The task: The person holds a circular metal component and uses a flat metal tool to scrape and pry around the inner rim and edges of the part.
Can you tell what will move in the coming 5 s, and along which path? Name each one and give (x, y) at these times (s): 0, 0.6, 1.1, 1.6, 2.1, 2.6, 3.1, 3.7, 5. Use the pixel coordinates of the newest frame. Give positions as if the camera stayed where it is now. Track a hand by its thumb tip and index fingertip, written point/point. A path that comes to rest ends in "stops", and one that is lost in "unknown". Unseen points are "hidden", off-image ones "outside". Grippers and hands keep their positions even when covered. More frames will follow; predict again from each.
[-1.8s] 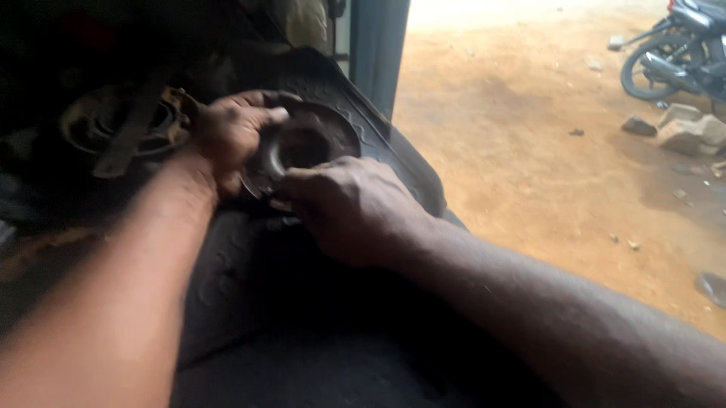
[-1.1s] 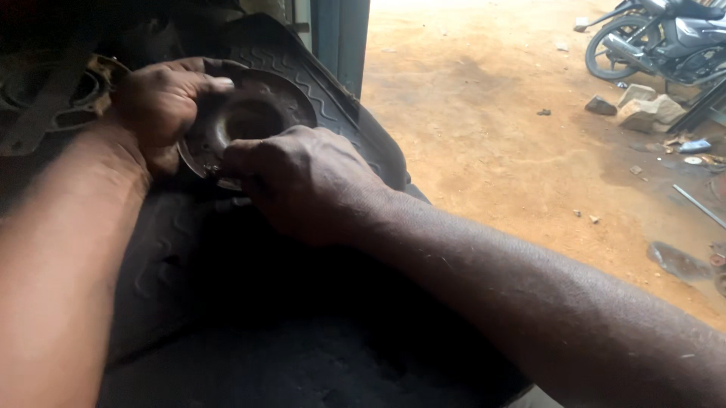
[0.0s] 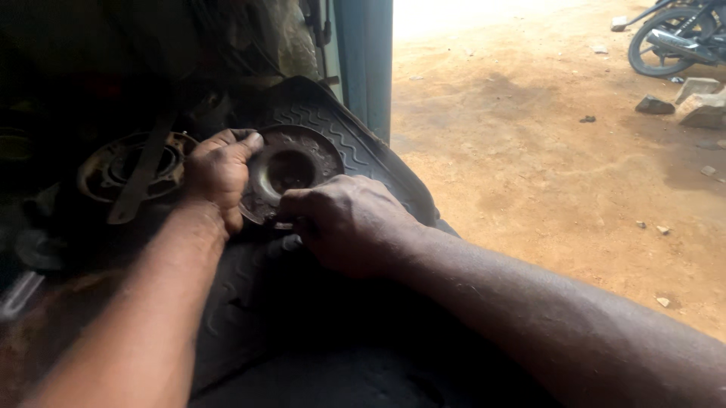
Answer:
round dished metal plate: (289, 173) (278, 165) (278, 172) (285, 169) (280, 171) (303, 181) (299, 182) (294, 169) (278, 171)
thin flat metal scraping tool: (276, 219) (271, 214) (272, 224) (276, 218) hidden hidden hidden hidden (246, 213)
left hand: (255, 136)/(260, 138) (291, 173)/(297, 174) (298, 174)/(303, 174) (284, 156)/(289, 156) (266, 135)/(276, 135) (279, 156)/(292, 153) (272, 143)/(286, 137) (268, 133)/(282, 129) (246, 139)/(253, 132)
right hand: (297, 226)/(282, 217) (296, 214)/(276, 208) (298, 219)/(278, 216) (298, 213)/(285, 215) (294, 218)/(274, 208) (298, 235)/(276, 230) (304, 231)/(278, 228) (303, 224)/(272, 208) (275, 232)/(247, 222)

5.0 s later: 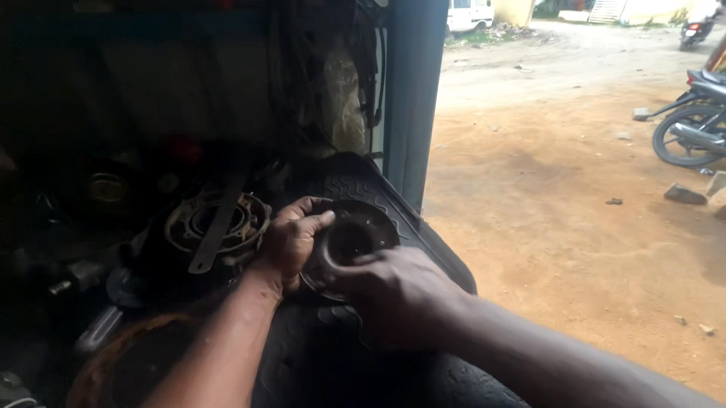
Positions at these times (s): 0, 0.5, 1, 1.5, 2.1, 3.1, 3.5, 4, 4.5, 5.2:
round dished metal plate: (349, 245) (343, 255) (355, 255) (362, 252) (353, 249) (353, 254) (355, 250) (353, 246) (352, 238) (341, 251)
thin flat metal scraping tool: (332, 287) (358, 299) (378, 288) (387, 284) (333, 286) (362, 298) (373, 289) (341, 280) (335, 278) (325, 261)
left hand: (327, 215)/(332, 209) (330, 219)/(340, 210) (344, 221)/(353, 214) (345, 217)/(353, 210) (339, 226)/(349, 218) (336, 224)/(344, 216) (338, 218)/(345, 213) (344, 215)/(353, 207) (335, 211)/(342, 203) (330, 220)/(340, 213)
right hand: (356, 306)/(332, 294) (378, 309)/(353, 303) (406, 294)/(395, 285) (392, 295)/(387, 292) (357, 295)/(351, 288) (374, 301)/(373, 298) (382, 304)/(380, 295) (376, 289)/(371, 279) (365, 296)/(355, 282) (356, 275)/(349, 268)

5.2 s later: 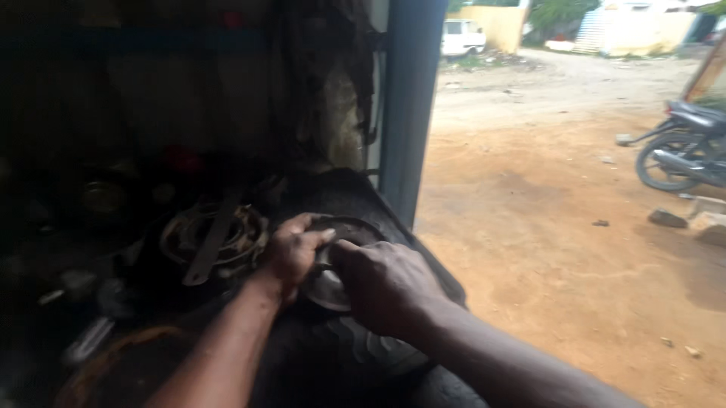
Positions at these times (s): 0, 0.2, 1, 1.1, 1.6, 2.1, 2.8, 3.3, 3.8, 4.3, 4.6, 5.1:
thin flat metal scraping tool: (326, 267) (350, 295) (376, 291) (374, 291) (358, 291) (314, 286) (343, 299) (348, 302) (315, 298) (335, 300) (321, 294) (350, 306)
left hand: (330, 227)/(340, 221) (334, 225)/(341, 218) (329, 225)/(337, 218) (332, 222)/(339, 217) (329, 224)/(338, 216) (329, 222)/(334, 216) (328, 212)/(328, 213) (331, 226)/(339, 224) (332, 227)/(340, 226) (330, 229)/(337, 227) (330, 232)/(339, 233) (333, 227)/(339, 227)
right hand: (356, 282)/(350, 275) (363, 297)/(359, 286) (401, 291)/(393, 290) (402, 295)/(395, 294) (365, 298)/(354, 293) (344, 288)/(341, 284) (356, 308)/(346, 294) (374, 308)/(359, 296) (351, 303)/(345, 295) (355, 308)/(347, 297) (352, 301)/(347, 294) (372, 315)/(364, 301)

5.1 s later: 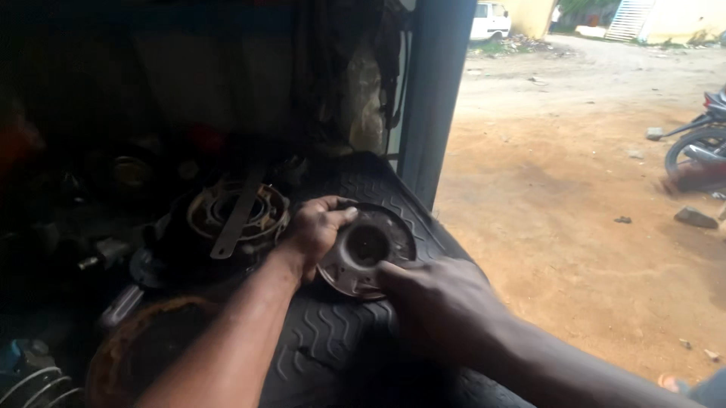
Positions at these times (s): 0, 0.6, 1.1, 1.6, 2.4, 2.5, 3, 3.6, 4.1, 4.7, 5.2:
round dished metal plate: (366, 247) (366, 250) (370, 241) (366, 238) (356, 244) (350, 247) (351, 236) (357, 245) (357, 247) stops
thin flat metal scraping tool: (373, 291) (389, 274) (344, 272) (376, 282) (341, 290) (370, 290) (382, 277) (389, 284) (366, 290) (358, 282) (356, 296)
left hand: (354, 213)/(360, 214) (356, 210)/(364, 211) (360, 208)/(369, 209) (355, 204)/(362, 204) (345, 205)/(348, 204) (346, 214)/(346, 208) (335, 205)/(343, 195) (346, 217)/(350, 203) (346, 218)/(352, 208) stops
right hand: (395, 301)/(386, 287) (401, 281)/(389, 265) (380, 282)/(374, 271) (390, 294)/(384, 281) (350, 301)/(345, 280) (399, 303)/(381, 287) (407, 298)/(386, 276) (403, 287)/(390, 276) (377, 293)/(373, 287) (385, 296)/(371, 278) (378, 304)/(366, 287)

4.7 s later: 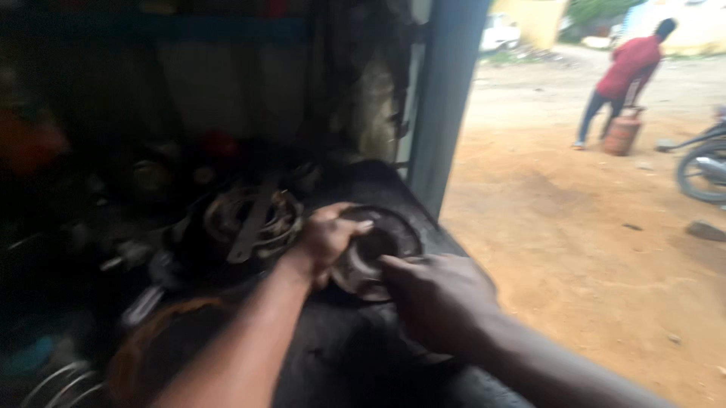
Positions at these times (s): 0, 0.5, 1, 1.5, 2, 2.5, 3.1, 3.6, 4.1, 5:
thin flat metal scraping tool: (378, 282) (376, 295) (395, 287) (357, 271) (343, 269) (359, 284) (351, 279) (403, 269) (390, 280) (373, 281)
left hand: (366, 222)/(374, 213) (363, 222)/(370, 213) (372, 220)/(376, 209) (364, 216)/(373, 211) (356, 213)/(360, 205) (355, 210)/(360, 204) (350, 211)/(355, 201) (353, 205)/(360, 202) (356, 215)/(369, 205) (363, 216)/(371, 208)
right hand: (403, 297)/(390, 279) (397, 304)/(386, 287) (398, 295)/(398, 284) (376, 279)/(376, 271) (367, 285)/(364, 278) (371, 295)/(360, 275) (366, 279)/(369, 281) (429, 265)/(399, 260) (405, 279)/(401, 274) (378, 283)/(381, 276)

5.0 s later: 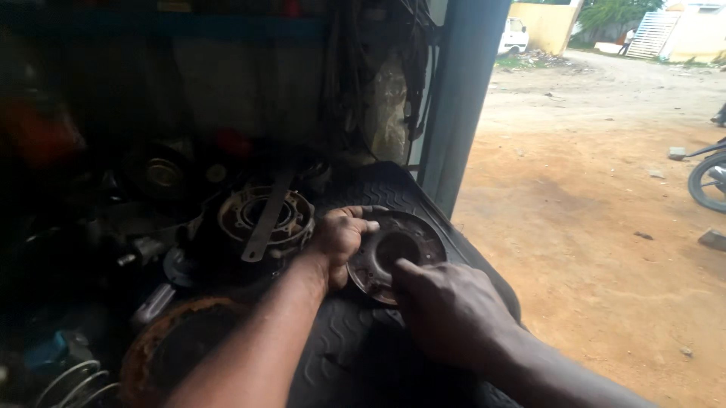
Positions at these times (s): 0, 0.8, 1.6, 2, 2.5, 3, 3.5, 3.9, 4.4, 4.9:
round dished metal plate: (396, 255) (404, 256) (400, 253) (401, 248) (398, 251) (375, 267) (381, 256) (376, 254) (380, 254) (385, 248)
thin flat metal scraping tool: (390, 287) (426, 294) (386, 288) (386, 282) (398, 290) (398, 259) (400, 259) (414, 289) (418, 289) (401, 292)
right hand: (396, 289)/(398, 282) (433, 302)/(430, 295) (401, 295)/(399, 287) (399, 295)/(393, 279) (403, 298)/(406, 285) (414, 272)/(417, 265) (418, 267)/(420, 265) (427, 295)/(429, 296) (440, 289)/(431, 281) (407, 304)/(413, 291)

